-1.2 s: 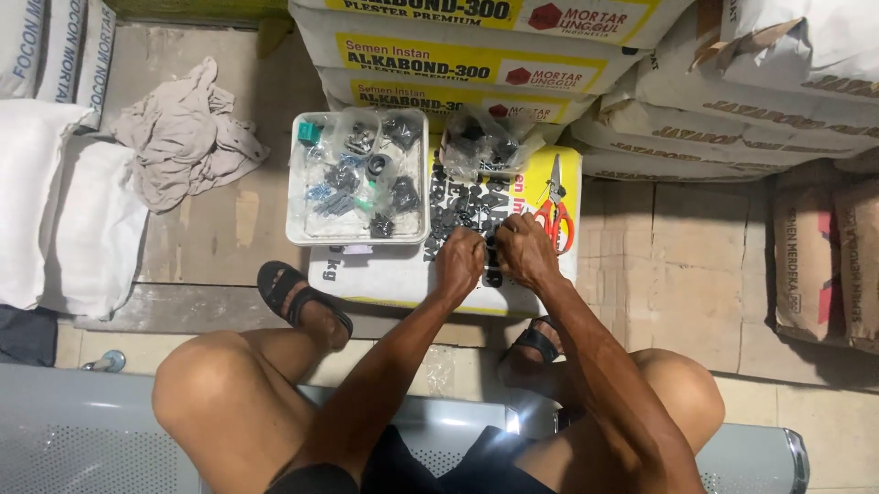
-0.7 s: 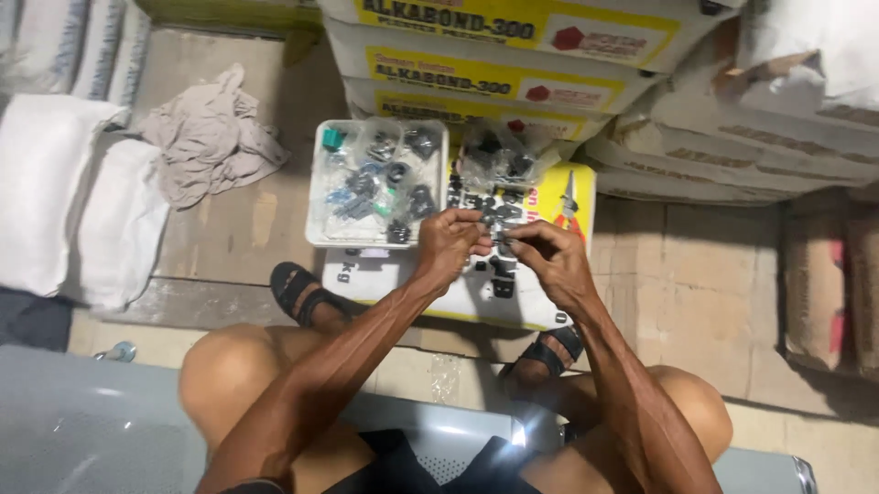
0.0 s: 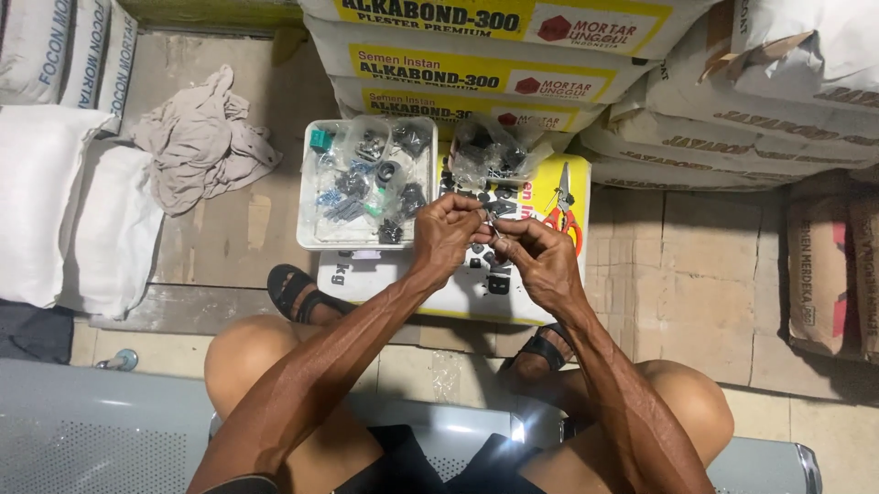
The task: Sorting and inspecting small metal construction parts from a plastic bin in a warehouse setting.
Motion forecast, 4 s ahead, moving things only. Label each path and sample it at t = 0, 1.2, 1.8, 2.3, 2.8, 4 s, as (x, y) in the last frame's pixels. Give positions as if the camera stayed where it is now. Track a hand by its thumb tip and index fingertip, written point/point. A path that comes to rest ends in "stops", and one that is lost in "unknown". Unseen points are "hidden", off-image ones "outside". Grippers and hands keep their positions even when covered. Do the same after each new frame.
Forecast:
small dark metal clip: (490, 226) (505, 191) hidden hidden hidden hidden
small dark metal clip: hidden hidden hidden (523, 240) (505, 239) (491, 233)
left hand: (478, 214)/(480, 207) (467, 270)/(464, 273) (477, 259)/(477, 253) (478, 260)/(478, 259) (484, 228)/(481, 222) (482, 221)/(478, 216)
right hand: (495, 244)/(493, 224) (514, 202)/(507, 193) (511, 215)/(511, 211) (525, 228)/(523, 224) (517, 240)/(511, 233) (501, 241)/(495, 232)

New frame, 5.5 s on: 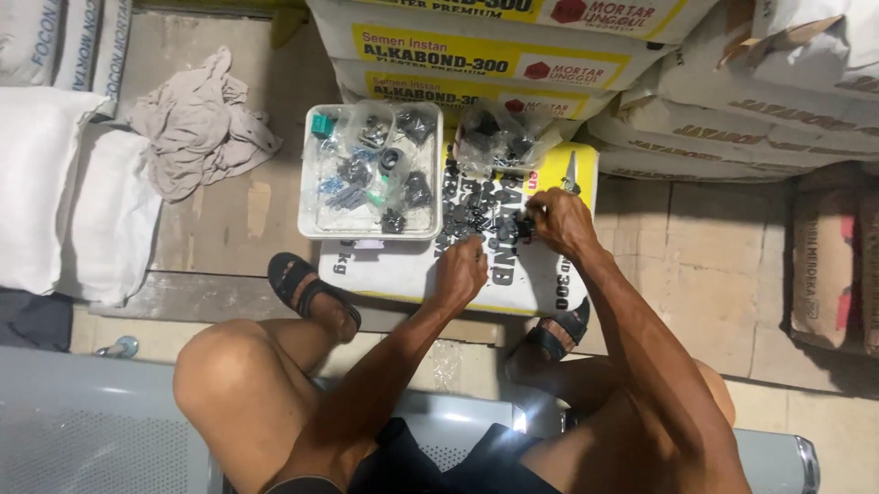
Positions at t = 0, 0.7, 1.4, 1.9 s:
left hand: (483, 256)/(478, 257) (494, 250)/(492, 251) (489, 235)/(490, 230) (481, 242)/(480, 247)
right hand: (533, 213)/(528, 211) (522, 244)/(519, 236) (520, 227)/(516, 227) (506, 220)/(506, 227)

